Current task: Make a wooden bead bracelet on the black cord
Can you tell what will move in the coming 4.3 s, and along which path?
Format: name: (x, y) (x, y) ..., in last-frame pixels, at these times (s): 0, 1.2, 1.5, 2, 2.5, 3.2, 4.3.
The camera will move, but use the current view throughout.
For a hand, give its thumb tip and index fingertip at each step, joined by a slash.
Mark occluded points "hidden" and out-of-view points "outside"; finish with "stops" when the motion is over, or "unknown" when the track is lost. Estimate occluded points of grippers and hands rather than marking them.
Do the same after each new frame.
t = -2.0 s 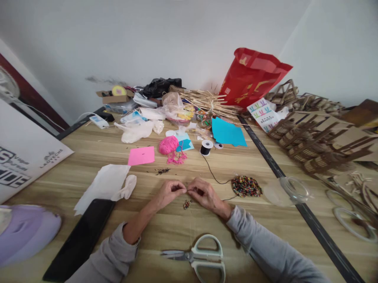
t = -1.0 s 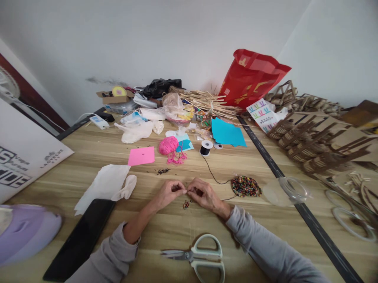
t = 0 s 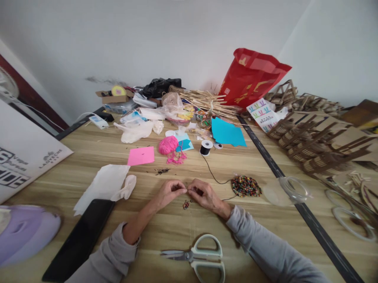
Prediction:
black cord strung with wooden beads: (188, 189) (195, 181) (196, 181) (198, 181) (197, 181) (194, 179) (193, 180)
left hand: (186, 190)/(186, 193) (178, 179)/(177, 181) (180, 179)/(179, 181) (197, 195)/(195, 197) (191, 189)/(190, 191) stops
right hand: (188, 192)/(188, 193) (206, 191)/(206, 194) (209, 188)/(207, 190) (209, 190)/(208, 194) (205, 191)/(205, 194) (192, 191)/(191, 192) (192, 191)/(191, 194)

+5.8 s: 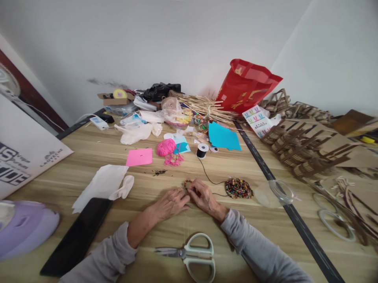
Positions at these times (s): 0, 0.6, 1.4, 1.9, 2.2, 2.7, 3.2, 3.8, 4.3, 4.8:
left hand: (187, 207)/(186, 201) (186, 206)/(184, 200) (178, 206)/(182, 201) (182, 199)/(183, 200) (182, 200)/(183, 202) (180, 196)/(183, 197) (184, 192)/(184, 191) stops

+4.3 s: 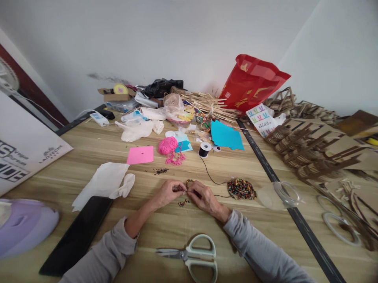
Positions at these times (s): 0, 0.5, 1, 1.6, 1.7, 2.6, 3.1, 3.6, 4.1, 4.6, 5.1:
left hand: (186, 193)/(186, 193) (185, 194)/(186, 194) (186, 194)/(186, 193) (185, 194)/(187, 194) (186, 194)/(186, 194) (187, 194)/(185, 195) (187, 189)/(183, 191) (186, 184)/(181, 187) (187, 190)/(184, 191) (186, 192)/(184, 193) (185, 197)/(187, 198)

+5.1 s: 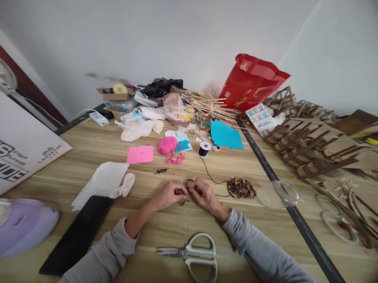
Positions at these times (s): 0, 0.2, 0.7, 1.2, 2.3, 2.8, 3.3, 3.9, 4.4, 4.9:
right hand: (191, 189)/(191, 192) (192, 187)/(192, 190) (191, 188)/(190, 190) (188, 191)/(188, 194) (189, 191)/(189, 194) (189, 192)/(189, 195) (188, 192)/(188, 195) (187, 194)/(188, 195) stops

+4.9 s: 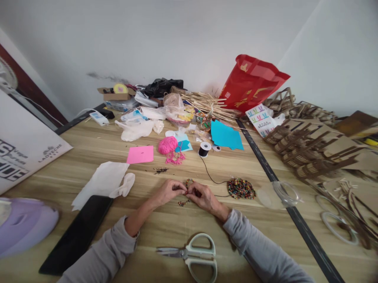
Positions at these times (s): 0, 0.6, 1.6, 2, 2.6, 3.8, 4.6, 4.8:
left hand: (186, 192)/(187, 194) (186, 191)/(185, 193) (187, 188)/(183, 189) (186, 188)/(183, 188) (187, 191)/(185, 192) (188, 204)/(187, 203) (187, 204)/(187, 205) (184, 206)/(188, 204)
right hand: (187, 196)/(189, 195) (188, 195)/(189, 194) (200, 180)/(197, 182) (189, 192)/(189, 189) (188, 194)/(188, 193) (191, 188)/(192, 190) stops

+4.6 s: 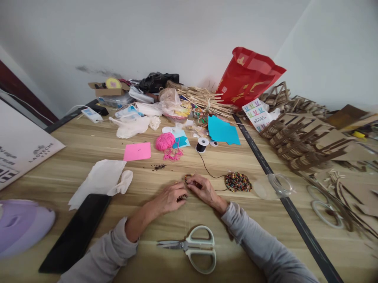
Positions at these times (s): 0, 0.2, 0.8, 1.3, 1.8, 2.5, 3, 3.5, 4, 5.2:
left hand: (186, 199)/(186, 200) (183, 201)/(186, 199) (177, 200)/(180, 200) (178, 197)/(181, 197) (178, 195)/(181, 198) (180, 196)/(182, 198) (183, 197)/(183, 198) (182, 195)/(183, 198) (181, 192)/(183, 194) (184, 187)/(186, 187)

